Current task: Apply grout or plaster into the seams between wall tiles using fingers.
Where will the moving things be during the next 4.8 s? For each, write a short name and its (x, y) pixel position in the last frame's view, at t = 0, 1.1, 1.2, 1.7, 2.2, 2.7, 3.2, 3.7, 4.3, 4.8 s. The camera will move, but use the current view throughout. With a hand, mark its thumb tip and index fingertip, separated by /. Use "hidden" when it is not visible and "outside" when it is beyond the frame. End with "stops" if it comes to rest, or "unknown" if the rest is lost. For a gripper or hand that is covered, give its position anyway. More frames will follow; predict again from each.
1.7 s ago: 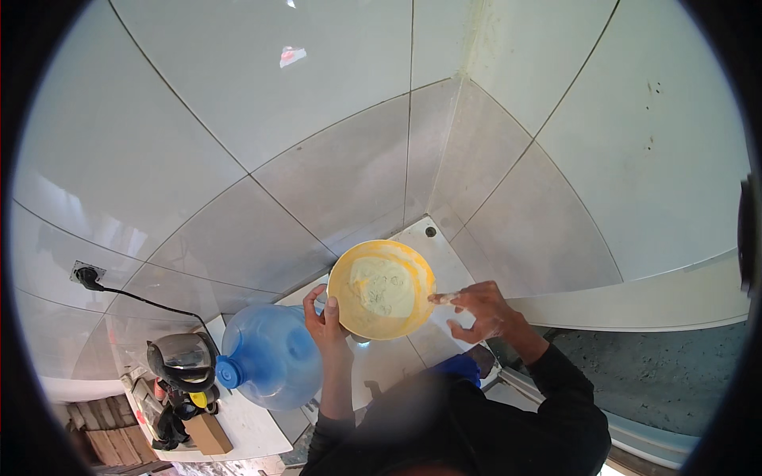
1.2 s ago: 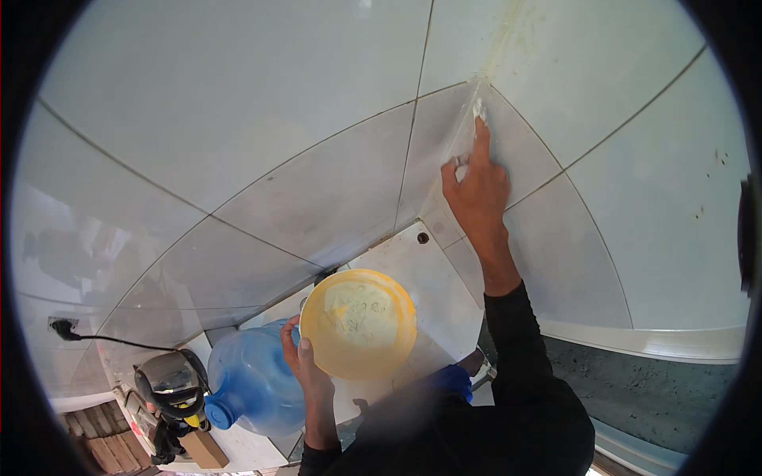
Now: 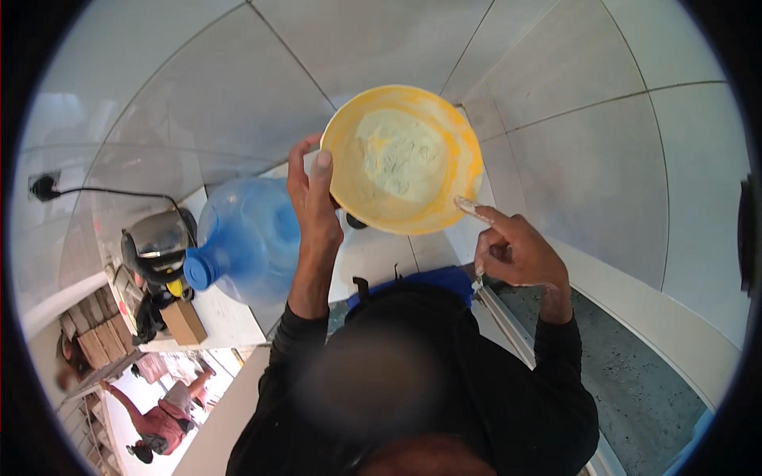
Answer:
yellow plastic tub of grout: (400, 159) (408, 195) (406, 193) (420, 204) (419, 189) (422, 181) (424, 177) (417, 185) (402, 201) (400, 198)
left hand: (324, 149)/(321, 134) (340, 234)/(264, 155) (339, 232)/(263, 153) (385, 197)/(309, 123) (387, 166)/(326, 124) (377, 154)/(332, 129) (367, 148)/(336, 135) (348, 168)/(330, 148) (352, 186)/(333, 163) (348, 183)/(333, 162)
right hand: (486, 260)/(462, 204) (534, 280)/(470, 232) (536, 280)/(481, 230) (518, 247)/(506, 209) (503, 255)/(481, 225) (503, 243)/(487, 220) (508, 244)/(493, 229) (542, 140)/(581, 95) (536, 32)/(580, 12) (527, 38)/(574, 15)

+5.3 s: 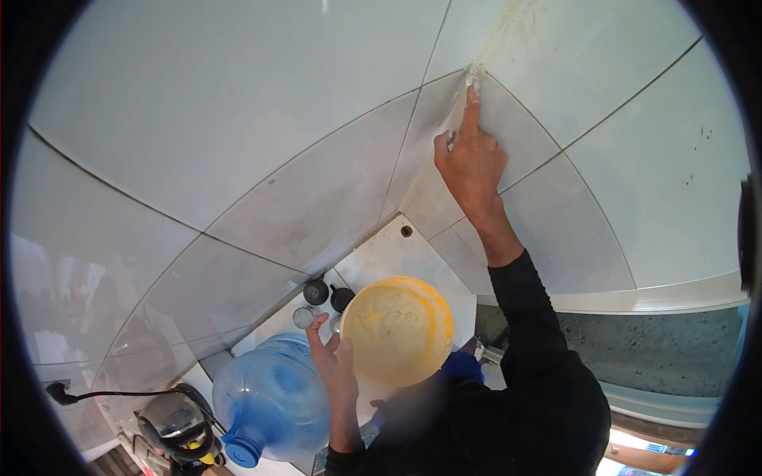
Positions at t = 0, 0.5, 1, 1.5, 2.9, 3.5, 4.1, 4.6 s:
yellow plastic tub of grout: (396, 331) (393, 332) (394, 333) (370, 319) (414, 338) (424, 318) stops
left hand: (348, 336)/(324, 317) (346, 336)/(323, 318) (346, 338)/(323, 319) (308, 330)/(305, 319) (371, 354)/(348, 338) (382, 320)/(368, 307) (381, 327)/(366, 312) (379, 330)/(367, 316)
right hand: (451, 138)/(477, 88) (444, 143)/(472, 95) (434, 199)/(441, 157) (457, 336)/(429, 320) (645, 146)/(666, 111) unknown

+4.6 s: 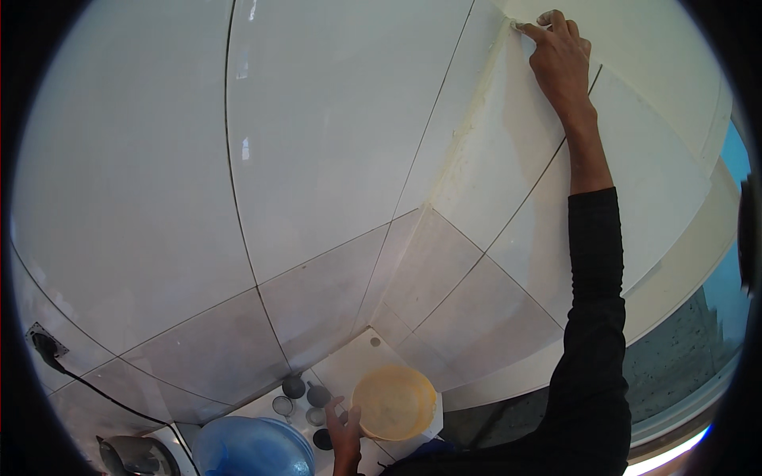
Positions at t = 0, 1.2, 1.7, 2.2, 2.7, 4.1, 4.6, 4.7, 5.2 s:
yellow plastic tub of grout: (394, 402) (390, 378) (432, 389) (440, 389) (413, 383) (403, 378) stops
left hand: (356, 407)/(344, 400) (350, 392)/(321, 370) (400, 399)/(348, 368) (404, 394)/(356, 372) (366, 394)/(337, 378) (356, 384)/(337, 374) stops
right hand: (549, 44)/(521, 24) (474, 350)/(471, 335) (441, 396)/(423, 390) (435, 396)/(411, 394) (567, 188)/(550, 164) (539, 18)/(515, 13) (539, 20)/(523, 17) (541, 18)/(524, 14) (529, 14)/(513, 13)

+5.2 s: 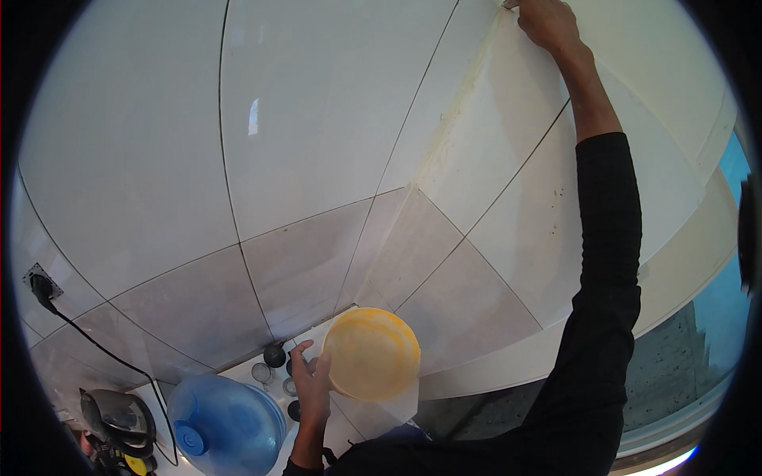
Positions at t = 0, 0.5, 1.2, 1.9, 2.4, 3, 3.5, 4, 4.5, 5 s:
right hand: (530, 10)/(514, 8) (547, 19)/(532, 10) (528, 43)/(512, 17) (523, 45)/(511, 17) (518, 44)/(512, 15) (518, 44)/(513, 15) (490, 91)/(487, 60) (507, 59)/(511, 28) (507, 60)/(510, 30) (478, 129)/(474, 99)

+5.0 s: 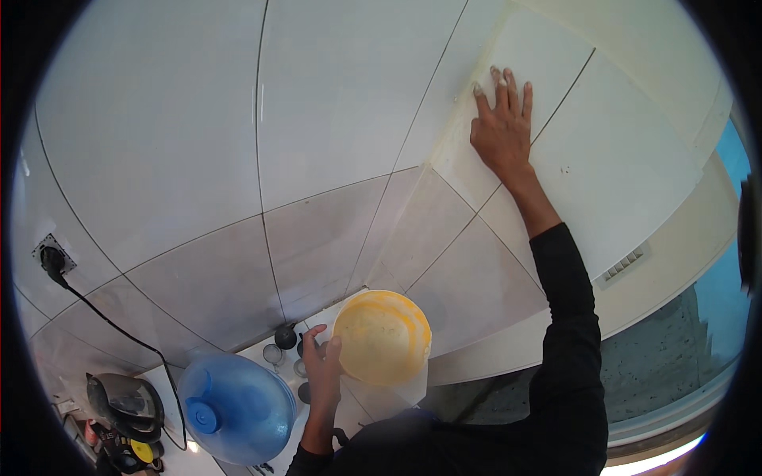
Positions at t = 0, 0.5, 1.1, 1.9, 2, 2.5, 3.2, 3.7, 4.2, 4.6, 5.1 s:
yellow plastic tub of grout: (382, 337) (379, 339) (363, 326) (314, 335) (293, 346) (276, 376) (284, 371) (287, 369) (294, 363) stops
left hand: (336, 337)/(324, 327) (334, 341)/(324, 332) (311, 326)/(311, 322) (253, 351)/(260, 331) (225, 368)/(241, 334) (219, 404)/(230, 368) (226, 392)/(239, 361) (230, 388)/(243, 367) (237, 379)/(248, 361) (241, 378)/(251, 362) (246, 380)/(254, 364)
right hand: (487, 112)/(483, 84) (496, 89)/(490, 67) (442, 337)/(413, 331) (398, 240)/(427, 212) (383, 203)/(414, 185) (383, 161)/(421, 162) (401, 131)/(437, 126) (416, 106)/(454, 97) (428, 80)/(470, 71) (439, 60)/(482, 49) (463, 27)/(504, 13)

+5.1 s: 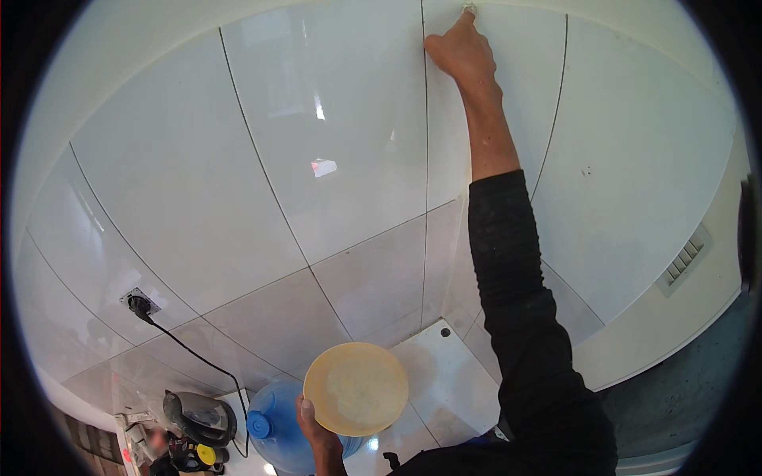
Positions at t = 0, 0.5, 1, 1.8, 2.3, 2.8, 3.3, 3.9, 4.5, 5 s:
yellow plastic tub of grout: (356, 389) (379, 372) (400, 351) (360, 393) (308, 446) (306, 454) (365, 429) (427, 377) (418, 369) (420, 370)
left hand: (303, 399)/(315, 388) (321, 381)/(331, 370) (335, 366)/(326, 345) (282, 421)/(296, 398) (250, 471)/(253, 454) outside/(251, 466) (310, 445)/(315, 427) (378, 377)/(377, 363) (374, 366)/(373, 354) (374, 368)/(375, 356)
right hand: (441, 50)/(478, 16) (476, 243)/(467, 181) (508, 382)/(472, 364) (466, 407)/(460, 401) (437, 418)/(441, 409) (421, 418)/(423, 415) (431, 356)/(434, 357) (522, 14)/outside (516, 16)/(490, 0) (523, 22)/(494, 0)

